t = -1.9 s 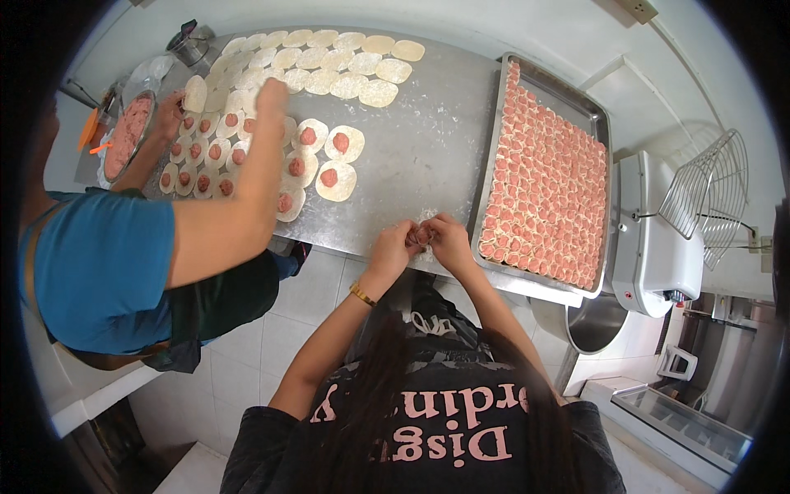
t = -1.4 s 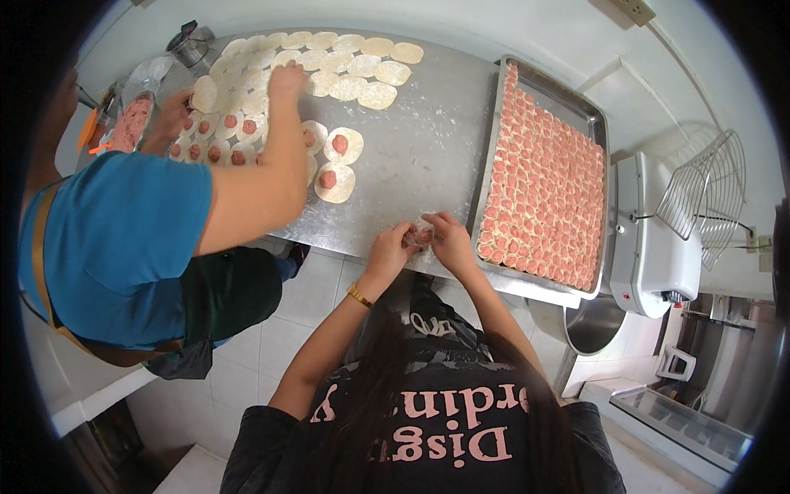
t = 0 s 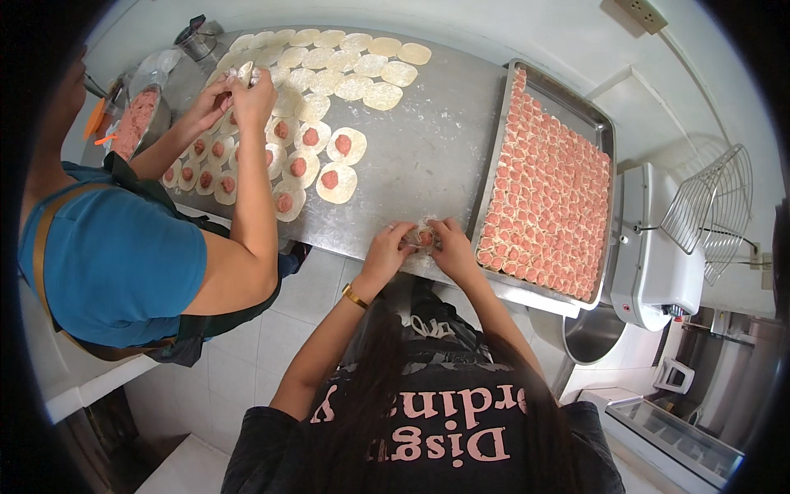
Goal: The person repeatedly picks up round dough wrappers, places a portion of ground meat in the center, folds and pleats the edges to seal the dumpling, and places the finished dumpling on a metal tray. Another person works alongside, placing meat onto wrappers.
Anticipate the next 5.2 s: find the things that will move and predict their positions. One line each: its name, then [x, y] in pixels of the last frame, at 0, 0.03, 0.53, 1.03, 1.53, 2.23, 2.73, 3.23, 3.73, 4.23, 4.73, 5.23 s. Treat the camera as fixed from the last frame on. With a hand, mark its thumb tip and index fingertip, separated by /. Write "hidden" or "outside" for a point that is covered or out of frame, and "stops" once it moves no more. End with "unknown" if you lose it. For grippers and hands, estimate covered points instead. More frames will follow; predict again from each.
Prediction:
pleated meat dumpling: [423, 236] [423, 236] [426, 230] [423, 229] [421, 231] [557, 118] [535, 109] [537, 107] [538, 109] [536, 109] [541, 109] hidden
round dough wrapper with meat: [336, 183] [336, 183] [336, 183] [336, 183] [336, 183] [344, 174] [348, 169] [350, 167] [350, 169] [345, 178] [345, 178] [370, 174]
left hand: [412, 247]/[413, 230] [413, 247]/[414, 229] [416, 239]/[415, 225] [417, 238]/[415, 229] [409, 237]/[409, 225] [319, 206]/[300, 198] [315, 210]/[308, 213] [316, 209]/[310, 211] [318, 211]/[312, 213] [310, 213]/[307, 215] [310, 196]/[312, 196] [367, 187]/[370, 166]
right hand: [439, 243]/[431, 223] [438, 244]/[430, 224] [438, 235]/[433, 221] [434, 233]/[427, 218] [431, 235]/[422, 222] [554, 122]/[556, 112] [538, 113]/[533, 105] [543, 112]/[533, 106] [544, 110]/[534, 102] [543, 113]/[532, 108] [543, 93]/[545, 79] [409, 192]/[400, 188]

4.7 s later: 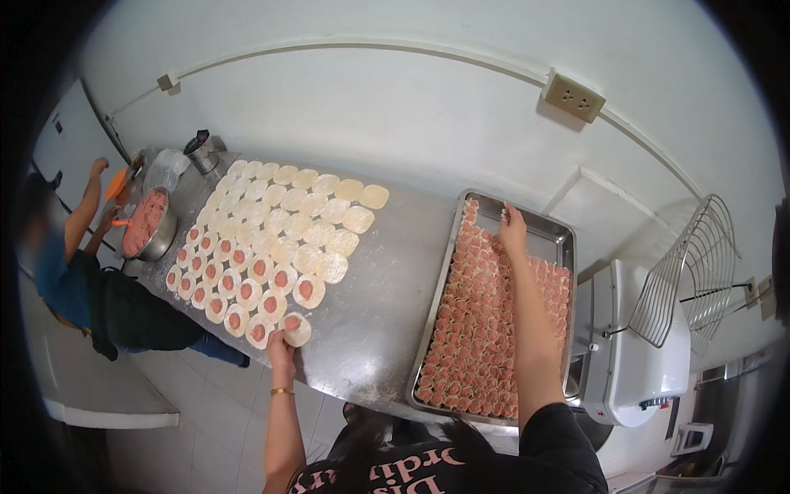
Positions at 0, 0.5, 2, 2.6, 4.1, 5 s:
round dough wrapper with meat: [295, 329] [332, 326] [362, 365] [370, 374] stops
left hand: [282, 330]/[284, 330] [321, 332]/[326, 313] [355, 368]/[353, 361] [369, 382]/[363, 369] [368, 382]/[363, 372] [368, 377]/[364, 365]
right hand: [496, 223]/[498, 207] [356, 339]/[352, 333] [371, 372]/[371, 358] [384, 373]/[377, 363] stops

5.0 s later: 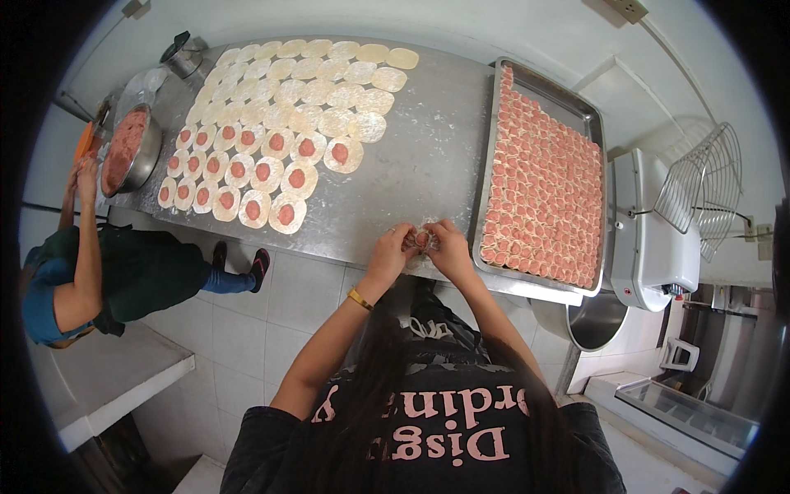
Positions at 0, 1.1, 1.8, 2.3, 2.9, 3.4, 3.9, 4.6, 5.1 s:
round dough wrapper with meat: [422, 238] [426, 231] [430, 224] [443, 218] [539, 105] [539, 113] [542, 115] hidden hidden
round dough wrapper with meat: [286, 214] [286, 214] [286, 214] [286, 214] [277, 220] [276, 223] [279, 223] [327, 209] [382, 224]
left hand: [417, 245]/[413, 232] [416, 237]/[416, 224] [423, 232]/[421, 220] [298, 237]/[289, 235] [270, 242]/[262, 247] [268, 245]/[262, 252] [267, 241]/[264, 245] [313, 223]/[314, 212] [368, 232]/[373, 219]
right hand: [432, 242]/[427, 227] [434, 233]/[429, 219] [432, 227]/[431, 217] [449, 219]/[443, 208] [540, 108]/[541, 101] [537, 116]/[532, 110] [542, 117]/[536, 113] [394, 191]/[385, 189] [402, 224]/[396, 216]

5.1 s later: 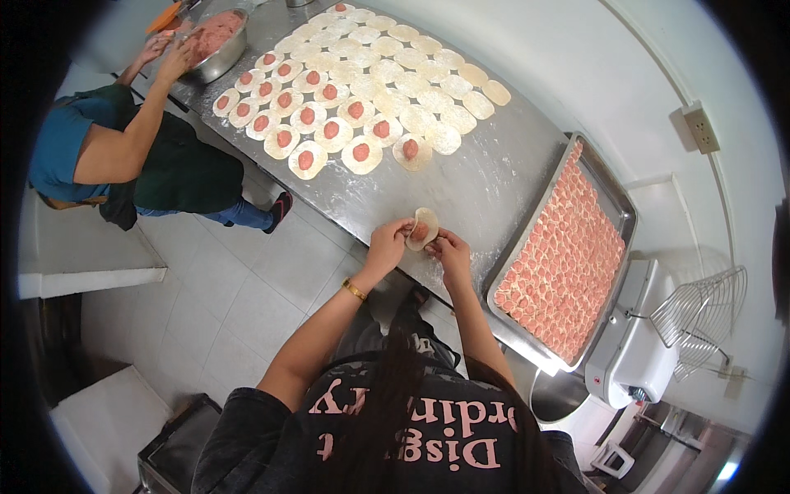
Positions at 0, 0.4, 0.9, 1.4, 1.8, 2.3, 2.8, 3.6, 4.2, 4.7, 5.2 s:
round dough wrapper with meat: [421, 230] [427, 231] [433, 226] [439, 236] [435, 247] [436, 254] [441, 258] [443, 258] [444, 256] [443, 250] [444, 249]
left hand: [401, 231]/[410, 221] [414, 232]/[417, 226] [418, 222]/[419, 217] [425, 242]/[423, 234] [426, 257]/[424, 237] [430, 262]/[432, 250] [431, 265]/[431, 250] [437, 266]/[436, 253] [435, 261]/[434, 249] [437, 258]/[441, 246] [437, 254]/[441, 243]
right hand: [434, 238]/[431, 228] [436, 239]/[438, 229] [439, 242]/[443, 228] [445, 251]/[450, 230] [445, 254]/[445, 235] [442, 259]/[441, 244] [444, 264]/[444, 250] [449, 265]/[448, 248] [452, 264]/[451, 248] [452, 257]/[453, 239] [452, 259]/[450, 241]

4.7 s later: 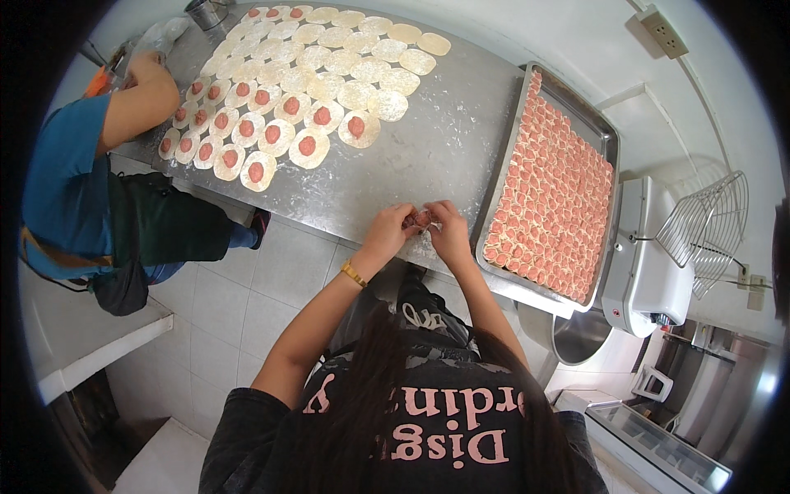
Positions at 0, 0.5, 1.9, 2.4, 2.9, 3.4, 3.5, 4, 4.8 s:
round dough wrapper with meat: [420, 219] [421, 217] [562, 129] [562, 127] [556, 128] [569, 131] hidden hidden hidden
round dough wrapper with meat: [257, 172] [257, 172] [239, 187] [264, 189] [264, 187] [260, 184] [276, 181] [411, 200] [412, 198]
left hand: [415, 229]/[416, 216] [415, 224]/[415, 212] [239, 202]/[231, 208] [263, 205]/[252, 205] [254, 198]/[249, 200] [245, 192]/[251, 186] [261, 188]/[267, 179] [393, 195]/[402, 188] [404, 202]/[403, 197]
right hand: [431, 224]/[426, 205] [432, 225]/[424, 208] [561, 132]/[559, 123] [561, 132]/[558, 126] [560, 131]/[555, 124] [581, 120]/[584, 111] [566, 128]/[568, 117] [428, 200]/[422, 195] [424, 213]/[423, 202]

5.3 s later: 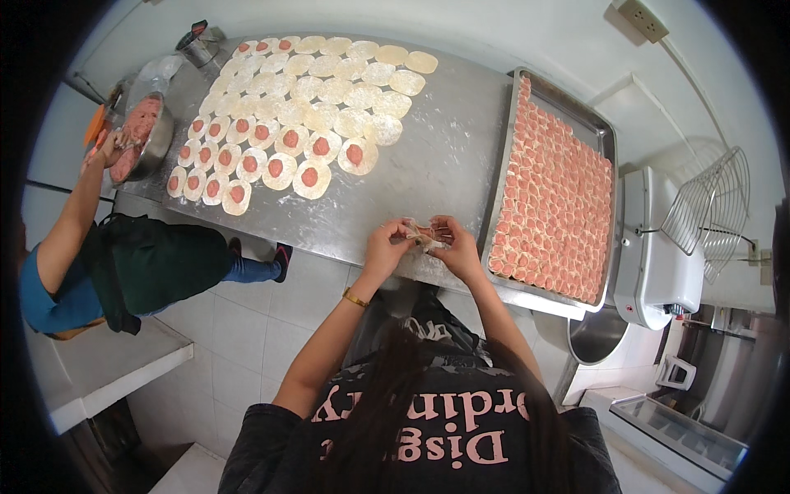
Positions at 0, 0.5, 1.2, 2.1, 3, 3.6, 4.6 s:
round dough wrapper with meat: [423, 233] [428, 246] [430, 249] [434, 249] [438, 240] [461, 224] [567, 137]
left hand: [412, 239]/[408, 234] [424, 254]/[418, 242] [426, 258]/[420, 245] [426, 259]/[424, 245] [429, 249]/[428, 236] [297, 208]/[286, 205] [290, 202]/[280, 208]
right hand: [431, 245]/[433, 222] [439, 248]/[434, 231] [440, 256]/[432, 241] [441, 253]/[437, 236] [442, 245]/[441, 230] [466, 227]/[462, 213] [567, 141]/[564, 140]

